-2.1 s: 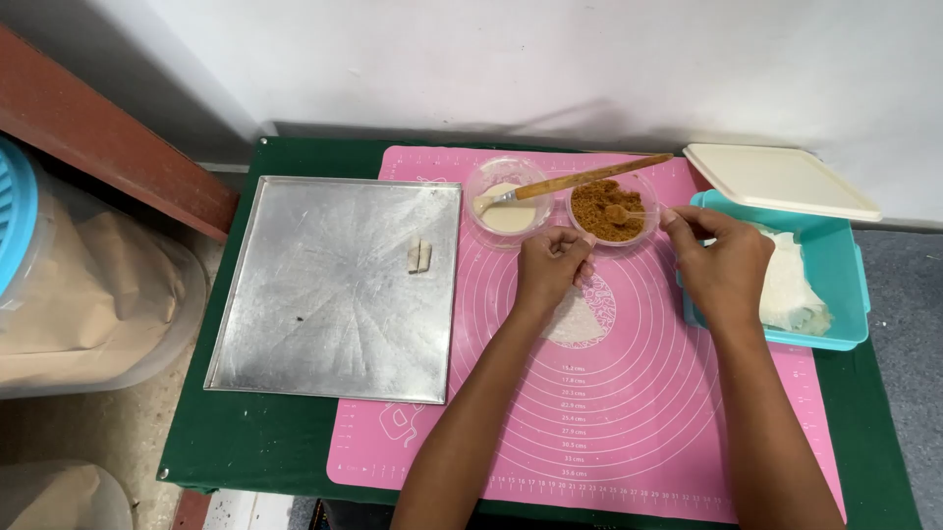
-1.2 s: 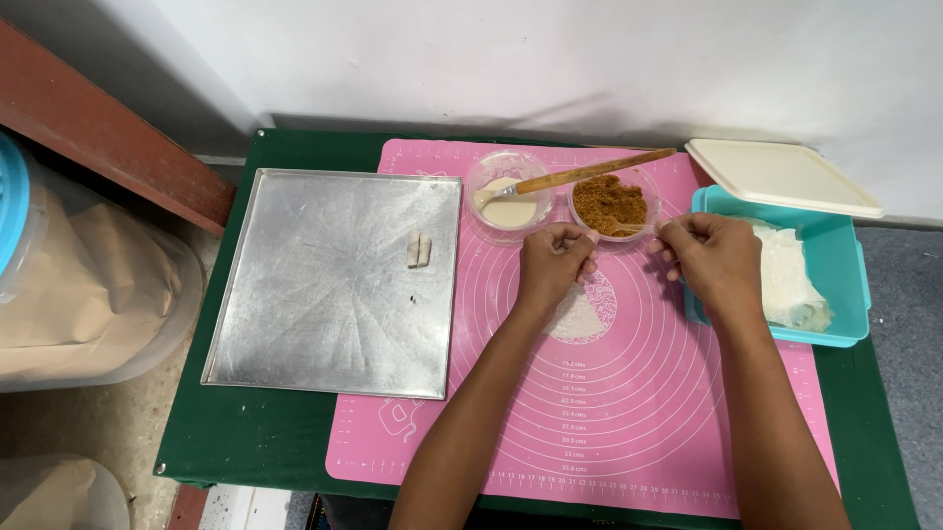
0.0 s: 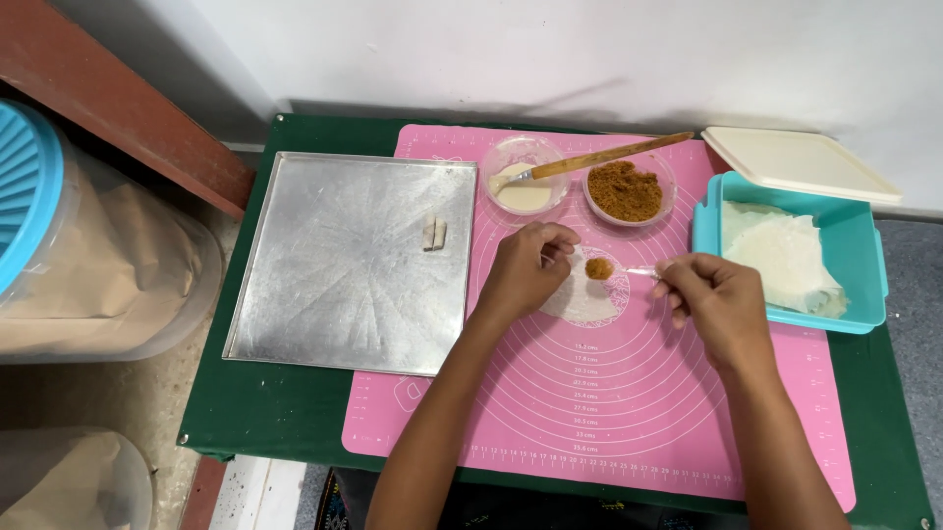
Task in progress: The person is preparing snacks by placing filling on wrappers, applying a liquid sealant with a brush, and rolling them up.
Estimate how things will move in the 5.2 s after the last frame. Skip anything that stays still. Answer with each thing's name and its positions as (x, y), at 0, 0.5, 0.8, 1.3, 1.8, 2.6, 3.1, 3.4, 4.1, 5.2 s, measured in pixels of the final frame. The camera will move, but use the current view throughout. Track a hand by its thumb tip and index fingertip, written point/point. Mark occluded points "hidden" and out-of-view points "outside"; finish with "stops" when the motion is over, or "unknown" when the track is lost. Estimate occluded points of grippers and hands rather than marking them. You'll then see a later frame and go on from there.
small clear plastic spoon: (622, 269) (598, 291) (597, 289) (595, 292) (596, 288) (605, 285) (642, 245) (676, 197) (668, 195) hidden
left hand: (563, 259)/(577, 244) (560, 311)/(557, 285) (565, 313)/(558, 287) (565, 308)/(556, 288) (565, 308)/(558, 287) (560, 307)/(558, 287) (569, 273)/(571, 275) (596, 238)/(597, 244) (614, 214)/(613, 221) (528, 207)/(531, 223)
right hand: (662, 265)/(653, 279) (630, 291)/(623, 294) (632, 291)/(625, 291) (631, 292)/(626, 289) (633, 291)/(628, 288) (639, 290)/(635, 289) (683, 260)/(673, 263) (715, 204)/(708, 216) (694, 195)/(690, 206) (608, 149)/(621, 142)

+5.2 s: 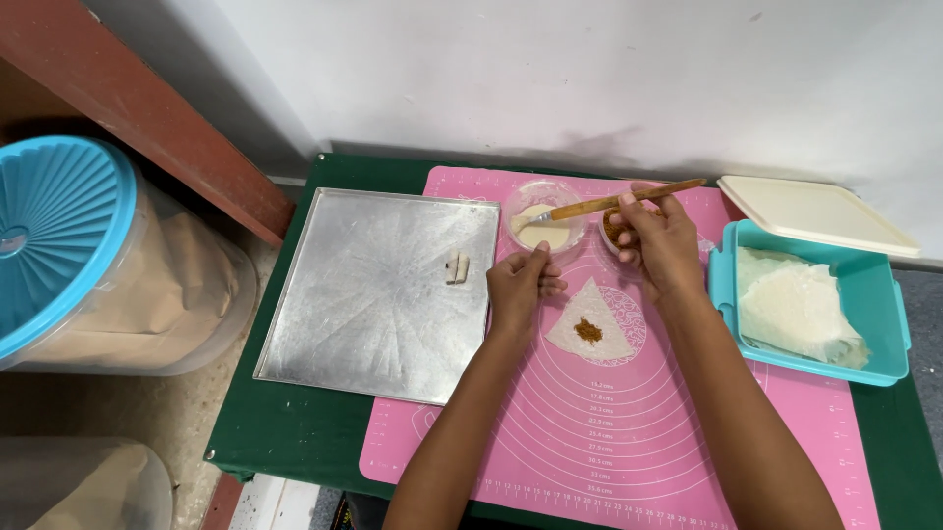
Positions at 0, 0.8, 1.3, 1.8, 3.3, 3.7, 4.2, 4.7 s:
wooden-handled brush: (607, 202) (705, 221) (724, 296) (704, 303) (700, 303) (705, 302) (728, 298) (683, 227)
left hand: (546, 247)/(548, 262) (536, 245)/(541, 258) (570, 310)/(565, 316) (574, 317)/(563, 315) (575, 317)/(564, 314) (574, 317)/(563, 314) (574, 318)/(562, 314) (538, 267)/(539, 270)
right hand: (623, 197)/(636, 190) (745, 211)/(727, 217) (764, 291)/(743, 298) (740, 293)/(718, 307) (733, 293)/(711, 306) (743, 296)/(719, 305) (787, 300)/(756, 308) (732, 215)/(715, 231)

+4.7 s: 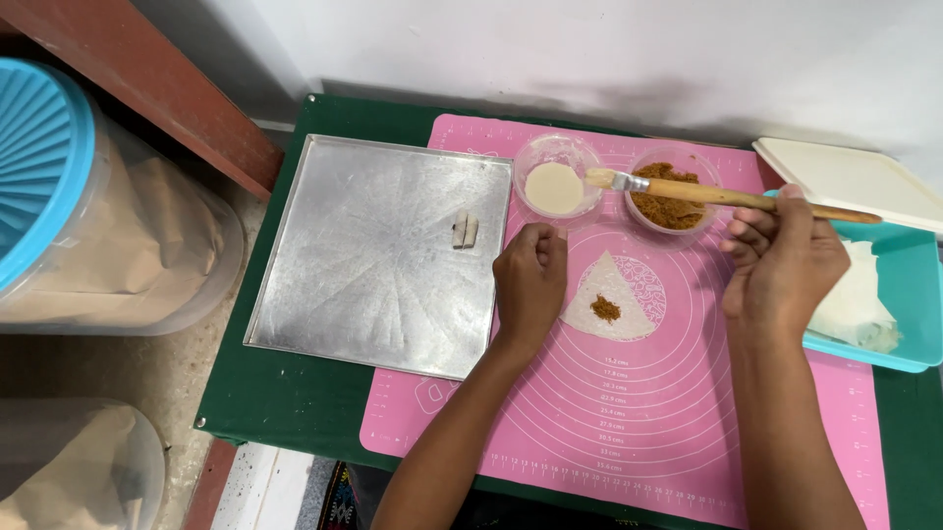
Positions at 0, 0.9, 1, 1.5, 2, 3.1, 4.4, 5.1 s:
wooden-handled brush: (732, 197) (632, 167) stops
left hand: (560, 235)/(559, 239) (563, 250)/(559, 234) (564, 249)/(560, 237) (593, 250)/(593, 285) (596, 265)/(600, 289) (595, 327)/(596, 309) (596, 329)/(593, 312) (589, 343)/(595, 321)
right hand: (790, 186)/(767, 203) (665, 148)/(655, 168) (673, 152)/(660, 170) (574, 325)/(583, 322) (579, 319)/(587, 322) (626, 320)/(633, 327) (618, 324)/(621, 323) (627, 333)/(616, 325)

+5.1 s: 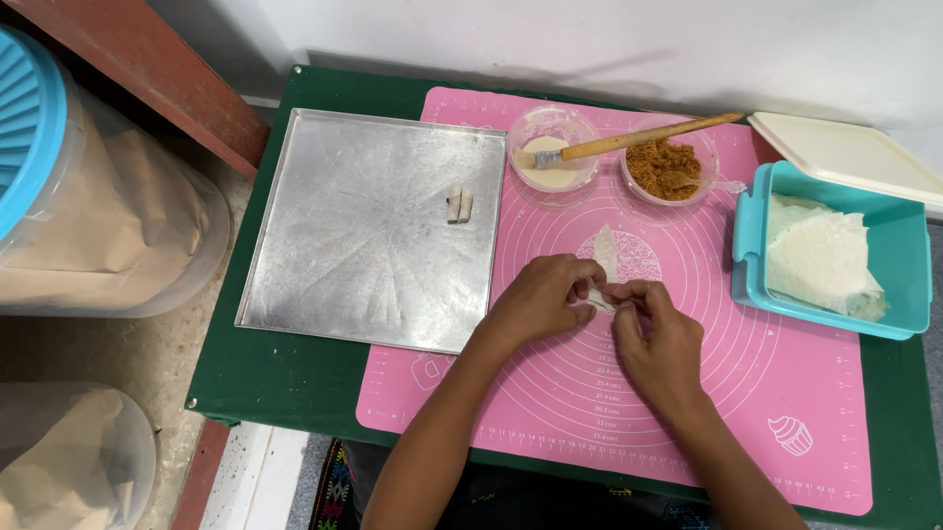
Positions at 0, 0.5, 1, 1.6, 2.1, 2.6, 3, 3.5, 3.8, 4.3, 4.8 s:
left hand: (589, 316)/(594, 295) (589, 316)/(586, 304) (595, 297)/(586, 299) (597, 289)/(587, 295) (598, 295)/(586, 296) (597, 288)/(591, 288) (596, 276)/(591, 279) (593, 284)/(591, 284) (593, 279)/(592, 276) (594, 270)/(595, 273) (593, 265)/(591, 272)
right hand: (627, 305)/(616, 297) (641, 293)/(624, 276) (632, 308)/(618, 291) (619, 289)/(624, 288) (618, 291)/(629, 286) (620, 292)/(612, 282) (624, 283)/(626, 281) (620, 279)/(627, 269) (615, 282)/(613, 271) (617, 274)/(619, 267) (617, 275)/(614, 261)

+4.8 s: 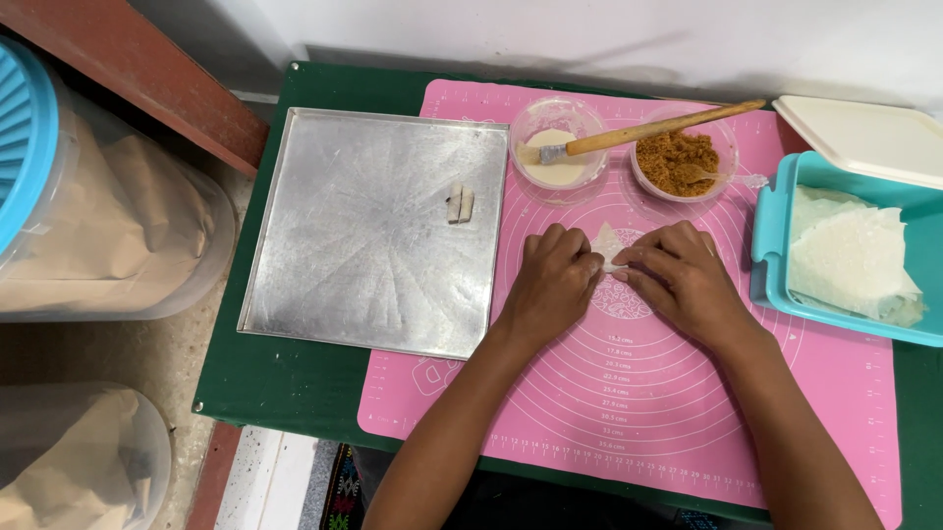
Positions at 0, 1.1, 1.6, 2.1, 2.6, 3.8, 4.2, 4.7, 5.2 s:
thin white pastry wrapper: (609, 255) (607, 251) (605, 253) (606, 253) (610, 249) (607, 244) (610, 239) (614, 231) (613, 227)
left hand: (597, 267)/(595, 274) (599, 270)/(599, 268) (598, 269)/(597, 261) (599, 267)/(600, 260) (595, 258)/(597, 258) (589, 247)/(600, 244) (586, 240)/(595, 242) (590, 242)/(597, 231) (587, 245)/(587, 221)
right hand: (622, 278)/(620, 262) (617, 263)/(620, 256) (618, 265)/(618, 255) (616, 259)/(620, 252) (620, 250)/(624, 244) (616, 253)/(615, 241) (620, 238)/(618, 231) (627, 220)/(627, 222) (619, 238)/(623, 225)

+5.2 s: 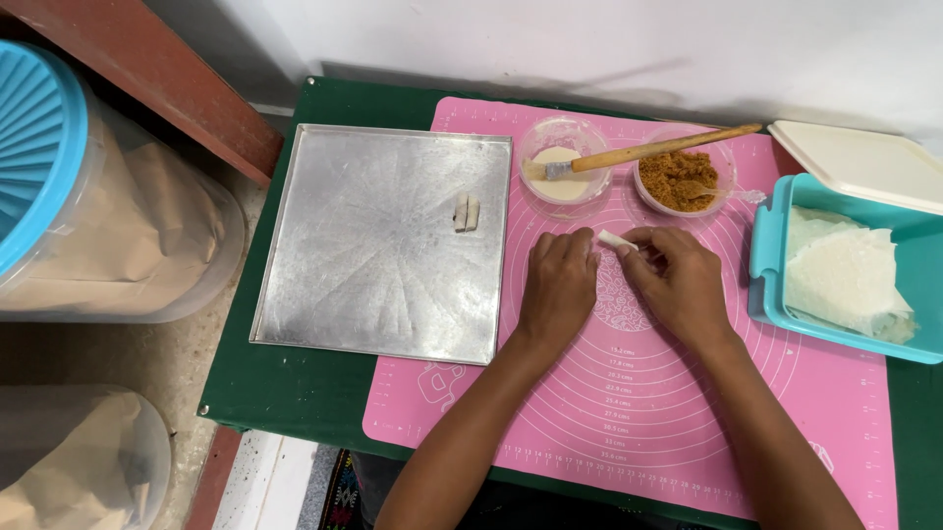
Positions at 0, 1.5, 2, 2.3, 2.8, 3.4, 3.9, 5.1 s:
thin white pastry wrapper: (616, 241) (460, 243) stops
left hand: (591, 257)/(592, 235) (455, 273)/(443, 251) (658, 296)/(663, 276) (785, 294)/(788, 283) (816, 276)/(809, 251) (813, 263)/(825, 241) (819, 277)/(803, 258) (819, 268)/(801, 266)
right hand: (622, 251)/(626, 239) (488, 270)/(477, 253) (740, 279)/(749, 265) (876, 289)/(887, 286) (863, 293)/(880, 297) (910, 284)/(905, 274) (881, 291)/(883, 276) (865, 291)/(879, 273)

